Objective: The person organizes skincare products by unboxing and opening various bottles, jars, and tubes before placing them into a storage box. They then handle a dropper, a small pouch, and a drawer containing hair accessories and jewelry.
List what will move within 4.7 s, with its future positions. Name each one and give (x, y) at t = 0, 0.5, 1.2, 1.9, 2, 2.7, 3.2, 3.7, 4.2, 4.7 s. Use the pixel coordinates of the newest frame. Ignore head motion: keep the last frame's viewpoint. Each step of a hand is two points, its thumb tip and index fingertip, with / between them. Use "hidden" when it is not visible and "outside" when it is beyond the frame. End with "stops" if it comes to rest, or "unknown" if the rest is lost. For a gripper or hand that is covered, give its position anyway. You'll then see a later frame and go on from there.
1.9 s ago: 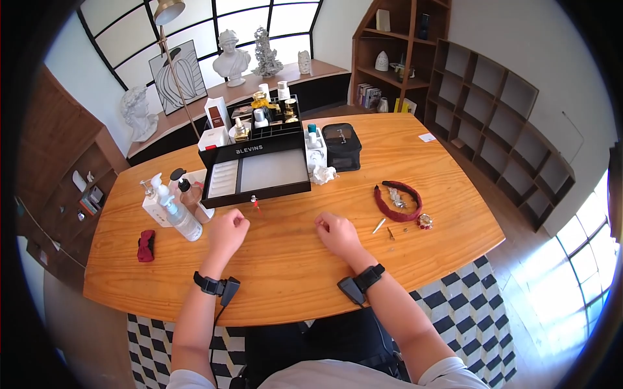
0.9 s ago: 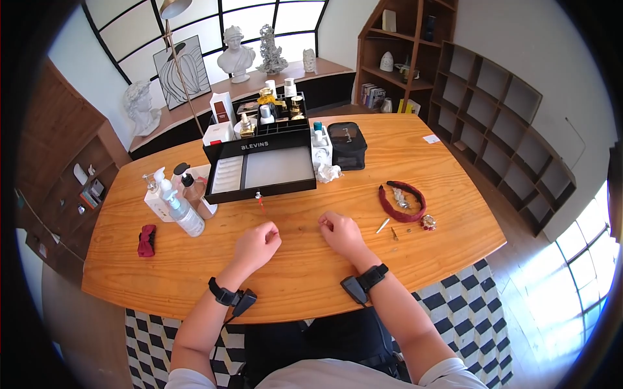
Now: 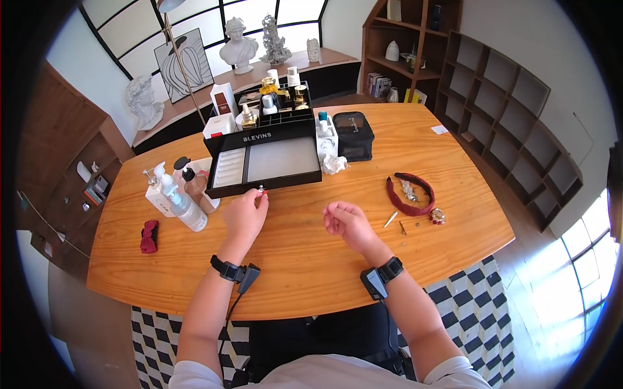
left hand: (265, 196)/(259, 200) (255, 190)/(250, 198) (260, 198)/(254, 198) (261, 194)/(258, 195) (259, 194)/(257, 194) (259, 195)/(257, 194) (256, 194)/(255, 193) (257, 194)/(256, 193) (256, 194)/(255, 192) (252, 193)/(250, 192)
right hand: (331, 205)/(325, 213) (330, 206)/(324, 214) (328, 208)/(323, 214) (327, 210)/(324, 214) (327, 210)/(324, 215) (321, 216)/(319, 219) (294, 206)/(298, 196) (271, 191)/(275, 185) (268, 188)/(275, 185) (273, 184)/(277, 184)

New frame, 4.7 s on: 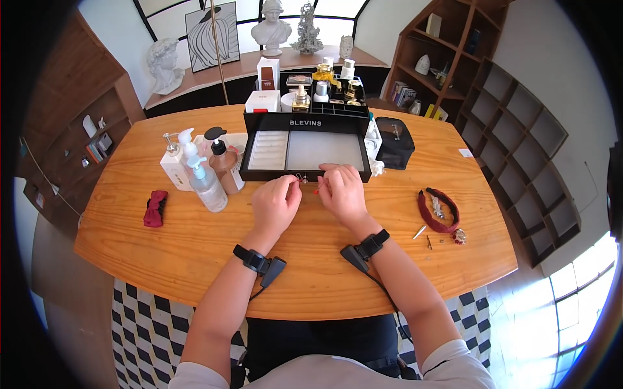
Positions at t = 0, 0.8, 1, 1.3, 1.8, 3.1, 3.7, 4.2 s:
red bead drop earrings on thin chains: (304, 182) (361, 199) (394, 226) (401, 227) (407, 224) (405, 226) (371, 193) (315, 184)
red clover charm jewelry: hidden (358, 205) (393, 238) (402, 239) (403, 239) (403, 239) (403, 239) hidden
left hand: (296, 183)/(295, 182) (298, 191)/(298, 190) (296, 189)/(296, 187) (295, 189)/(295, 188) (297, 192)/(296, 191) (294, 190)/(295, 191) (299, 191)/(303, 190) (293, 188)/(294, 208)
right hand: (322, 177)/(329, 178) (365, 197)/(373, 194) (398, 223)/(406, 219) (413, 234)/(415, 230) (471, 241)/(476, 239) (410, 229)/(410, 223) (377, 195)/(381, 190) (340, 177)/(343, 172)

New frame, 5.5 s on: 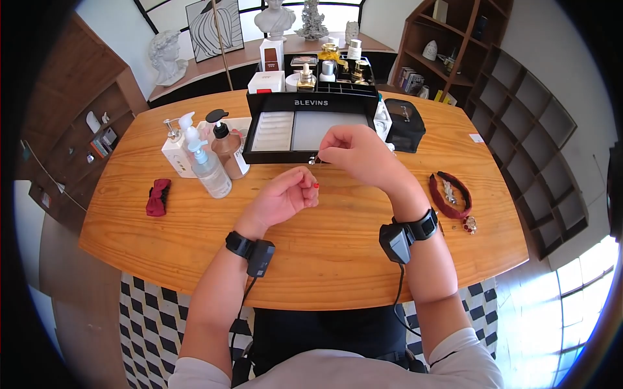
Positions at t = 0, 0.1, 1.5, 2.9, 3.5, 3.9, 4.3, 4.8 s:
red bead drop earrings on thin chains: (316, 183) (317, 180) (310, 170) (254, 123) (262, 124) (263, 125) (253, 128) (253, 128)
left hand: (298, 170)/(303, 185) (298, 170)/(303, 185) (321, 205)/(338, 198) (322, 205)/(335, 194) (325, 204)/(333, 198) (324, 205)/(333, 199) (323, 202)/(336, 198) (323, 203)/(326, 202)
right hand: (324, 155)/(326, 157) (323, 154)/(326, 157) (316, 140)/(322, 141) (255, 103)/(259, 104) (276, 114)/(284, 115) (295, 114)/(298, 114) (276, 138)/(279, 137) (274, 161)/(271, 158)

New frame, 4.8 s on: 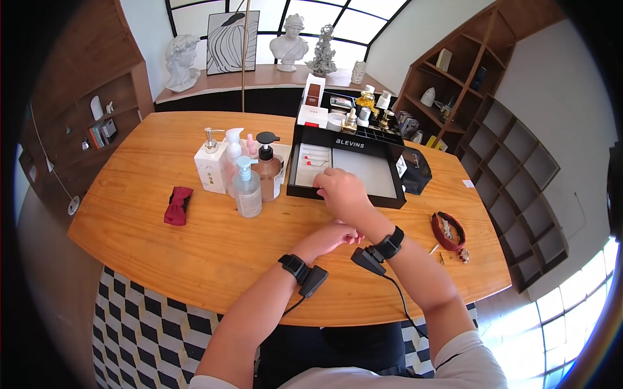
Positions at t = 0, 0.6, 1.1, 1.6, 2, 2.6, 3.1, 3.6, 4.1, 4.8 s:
right hand: (322, 191)/(321, 187) (329, 165)/(329, 164) (309, 161)/(311, 161) (308, 152)/(311, 154) (311, 157)/(312, 158) (310, 171)/(311, 168) (326, 160)/(326, 158) (317, 158)/(321, 159) (322, 155)/(317, 158) (330, 158)/(324, 161)

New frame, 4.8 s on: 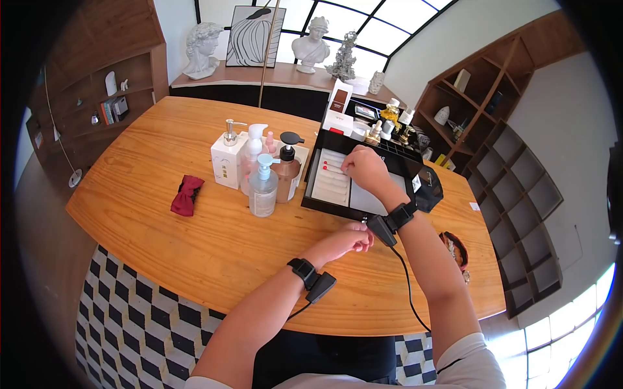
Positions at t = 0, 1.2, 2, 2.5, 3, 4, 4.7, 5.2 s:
red clover charm jewelry: hidden hidden hidden (431, 272) (430, 272) (386, 249) (382, 240) (382, 236)
left hand: (368, 240)/(370, 241) (368, 234)/(374, 236) (366, 225)/(371, 231) (369, 234)/(367, 241) (372, 244)/(361, 250) (383, 251)/(382, 252) (376, 236)/(375, 240) (376, 232)/(376, 239)
right hand: (351, 167)/(345, 169) (340, 173)/(336, 168) (310, 175)/(332, 157) (435, 212)/(441, 220) (433, 278)/(434, 270) (386, 251)/(386, 250) (382, 247)/(381, 237) (387, 243)/(383, 235)

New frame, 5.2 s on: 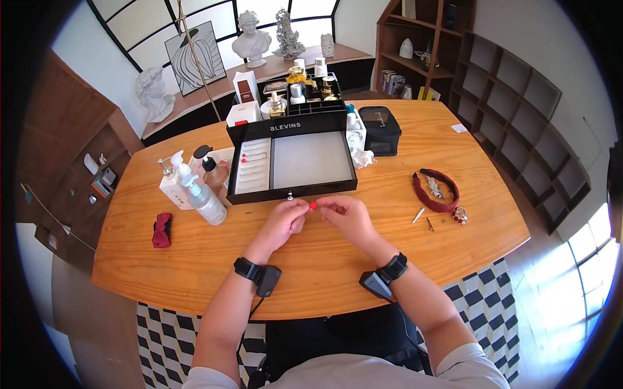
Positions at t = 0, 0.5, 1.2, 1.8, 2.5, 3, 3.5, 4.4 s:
red clover charm jewelry: (313, 206) (312, 210) (310, 219) (255, 162) stops
left hand: (306, 205)/(309, 211) (305, 208)/(308, 214) (295, 222)/(292, 233) (238, 163)/(237, 164) (239, 173)/(245, 167) (245, 174)/(255, 167) (235, 186)/(240, 175) (246, 221)/(251, 224)
right hand: (323, 211)/(318, 204) (321, 211)/(321, 204) (325, 214)/(326, 213) (268, 160)/(269, 161) (271, 163)/(264, 166) (280, 164)/(267, 166) (340, 159)/(324, 147) (399, 214)/(400, 209)

